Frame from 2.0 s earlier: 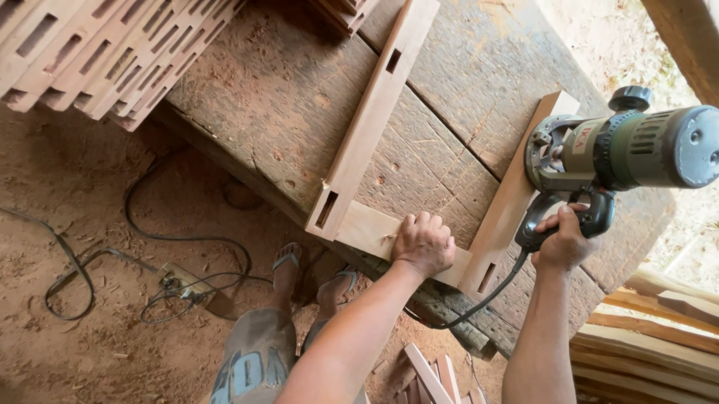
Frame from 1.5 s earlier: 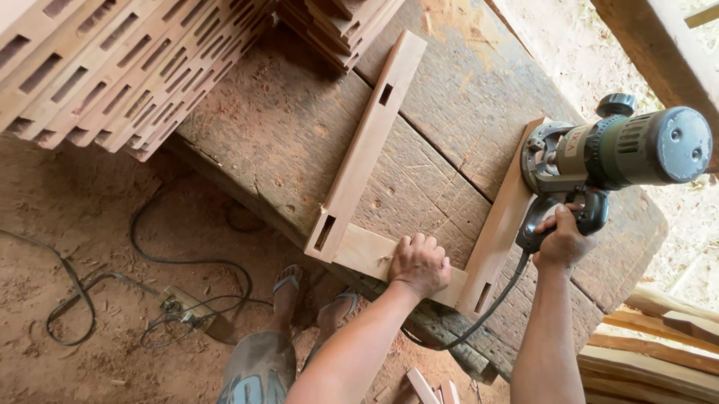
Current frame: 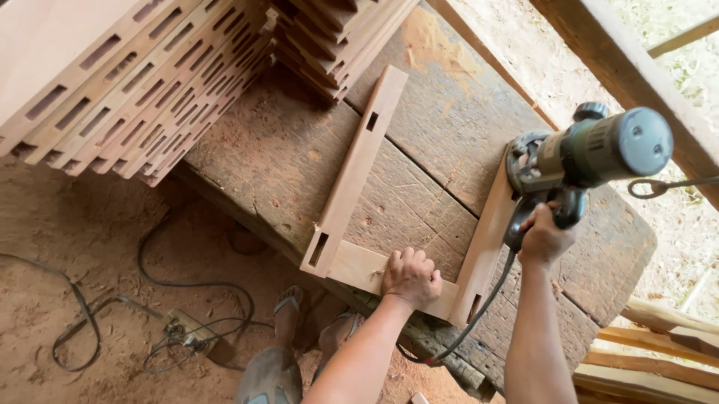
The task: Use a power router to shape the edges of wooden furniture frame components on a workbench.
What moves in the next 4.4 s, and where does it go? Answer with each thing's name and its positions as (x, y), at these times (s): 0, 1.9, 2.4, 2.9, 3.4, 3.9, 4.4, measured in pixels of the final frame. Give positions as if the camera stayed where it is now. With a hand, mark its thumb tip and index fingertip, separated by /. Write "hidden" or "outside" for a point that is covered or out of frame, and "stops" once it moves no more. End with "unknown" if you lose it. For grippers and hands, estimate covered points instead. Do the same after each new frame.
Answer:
green power router: (582, 159) hidden (487, 290) (493, 226) (488, 211) (485, 230) (481, 261)
U-shaped wooden frame: (388, 277) (427, 298) (498, 308) stops
left hand: (435, 275)/(425, 274) (372, 249)/(347, 220) (378, 277)/(372, 268) (451, 230)/(434, 211) (448, 213)/(437, 208) (447, 234)/(431, 214) (439, 259)/(426, 239)

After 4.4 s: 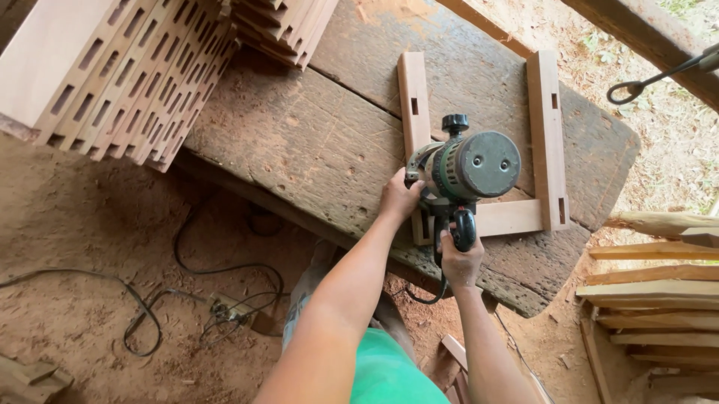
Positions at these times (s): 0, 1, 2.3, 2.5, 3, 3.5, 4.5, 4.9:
green power router: (463, 174) (463, 194) (464, 217) (465, 216) (462, 203) (461, 175) (456, 119) (459, 80)
left hand: (425, 182)/(411, 170) (419, 202)/(411, 192) (418, 216)/(408, 186) (418, 218)/(408, 186) (419, 210)/(404, 184) (411, 209)/(404, 186) (425, 224)/(403, 186) (426, 220)/(404, 185)
right hand: (444, 231)/(447, 226) (446, 253)/(451, 245) (439, 273)/(445, 267) (439, 275)/(445, 269) (441, 259)/(446, 254) (445, 233)/(448, 227) (444, 179)/(447, 177) (446, 141)/(449, 138)

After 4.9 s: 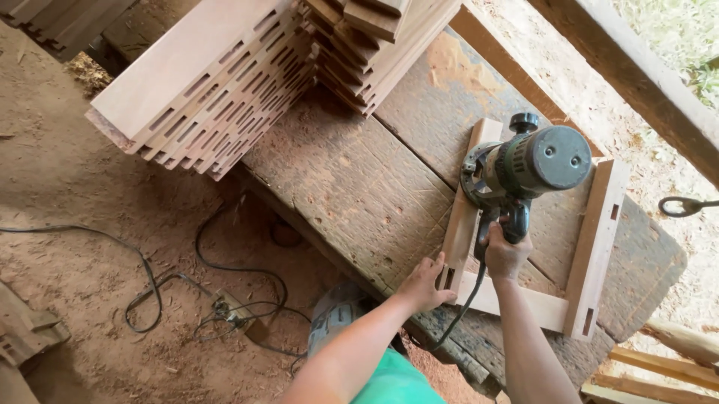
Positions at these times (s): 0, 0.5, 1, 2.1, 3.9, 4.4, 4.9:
green power router: (521, 171) (519, 134) (523, 118) (479, 244) hidden hidden outside
U-shaped wooden frame: (515, 303) (508, 299) (504, 303) (505, 328) (351, 235) (494, 179) (519, 169)
left hand: (459, 296)/(443, 253) (452, 294)/(437, 250) (446, 299)/(433, 256) (369, 283)/(361, 267) (432, 306)/(447, 289) (423, 291)/(429, 286) (400, 343)/(415, 320)
right hand: (495, 223)/(499, 221) (499, 187)/(501, 186) (499, 172)/(502, 171) (449, 296)/(461, 289) unknown

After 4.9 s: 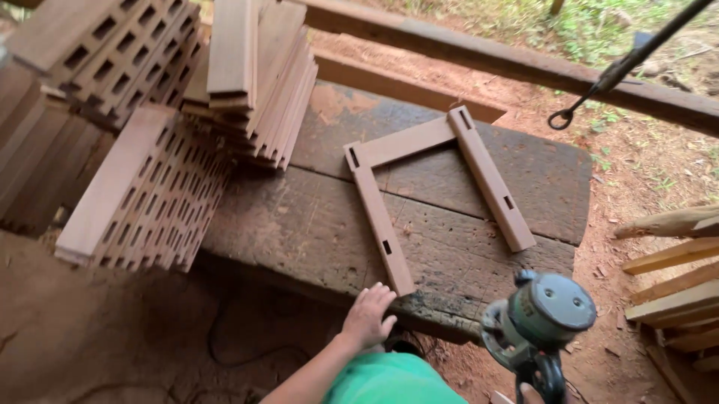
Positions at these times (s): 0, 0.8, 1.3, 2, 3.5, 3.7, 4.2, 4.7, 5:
green power router: (539, 325) (419, 230) (396, 180) (412, 210) (441, 285) (440, 277) (426, 252) (406, 228) (393, 209)
U-shaped wooden frame: (407, 141) (407, 141) (407, 141) (407, 141) (407, 141) (407, 141) (394, 140) (389, 141) (385, 139)
left hand: (392, 317)/(393, 292) (393, 246)/(382, 239) (378, 205)/(370, 203) (388, 226)/(383, 223) (408, 301)/(393, 270) (407, 291)/(389, 265) (405, 295)/(387, 266) (402, 286)/(385, 265) (401, 287)/(381, 261)
right hand: (525, 391)/(538, 363) (429, 281)/(434, 270) (403, 222)/(408, 223) (422, 255)/(424, 250) (446, 343)/(449, 336) (446, 332)/(448, 326) (440, 303)/(439, 297) (424, 278)/(422, 273) (411, 258)/(409, 253)

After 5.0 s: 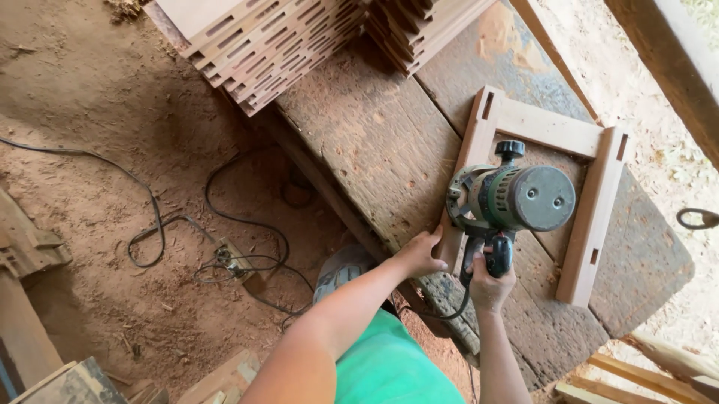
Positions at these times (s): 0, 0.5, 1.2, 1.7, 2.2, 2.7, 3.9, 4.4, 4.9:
green power router: (508, 202) (525, 149) (536, 94) (529, 78) (529, 71) (529, 71) (491, 296) (501, 334) (512, 373)
U-shaped wooden frame: (548, 128) (552, 118) (569, 118) (578, 117) (579, 115) (578, 119) (547, 130) (513, 119) (445, 128)
left hand: (447, 268)/(441, 229) (450, 266)/(444, 227) (452, 261)/(447, 221) (457, 262)/(450, 224) (459, 264)/(451, 223) (457, 262)/(448, 225) (450, 217)/(477, 213) (443, 254)/(464, 233) (483, 272)/(490, 260)
right hand: (479, 254)/(483, 250) (497, 206)/(502, 201) (513, 157)/(521, 146) (523, 134)/(530, 128) (528, 122)/(534, 117) (519, 127)/(530, 110) (454, 345)/(470, 342) unknown

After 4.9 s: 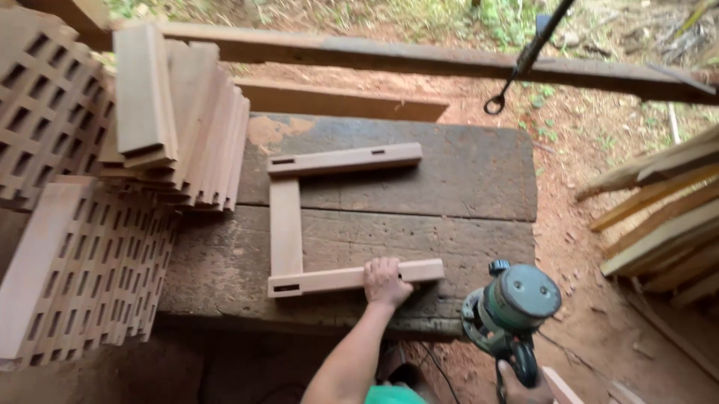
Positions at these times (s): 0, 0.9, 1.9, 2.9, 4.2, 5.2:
green power router: (511, 312) (483, 269) (466, 266) (462, 261) (445, 239) (438, 148)
U-shaped wooden frame: (285, 227) (279, 233) (303, 261) (307, 264) (272, 244) (295, 249)
left hand: (402, 278)/(396, 265) (439, 286)/(431, 261) (447, 268)/(443, 259) (441, 263)/(436, 254) (388, 308)/(377, 289) (414, 174)/(414, 167)
right hand: (506, 368)/(516, 364) (480, 328)/(486, 318) (468, 324)/(472, 319) (466, 315)/(469, 310) (448, 290)/(452, 280) (440, 195)/(442, 184)

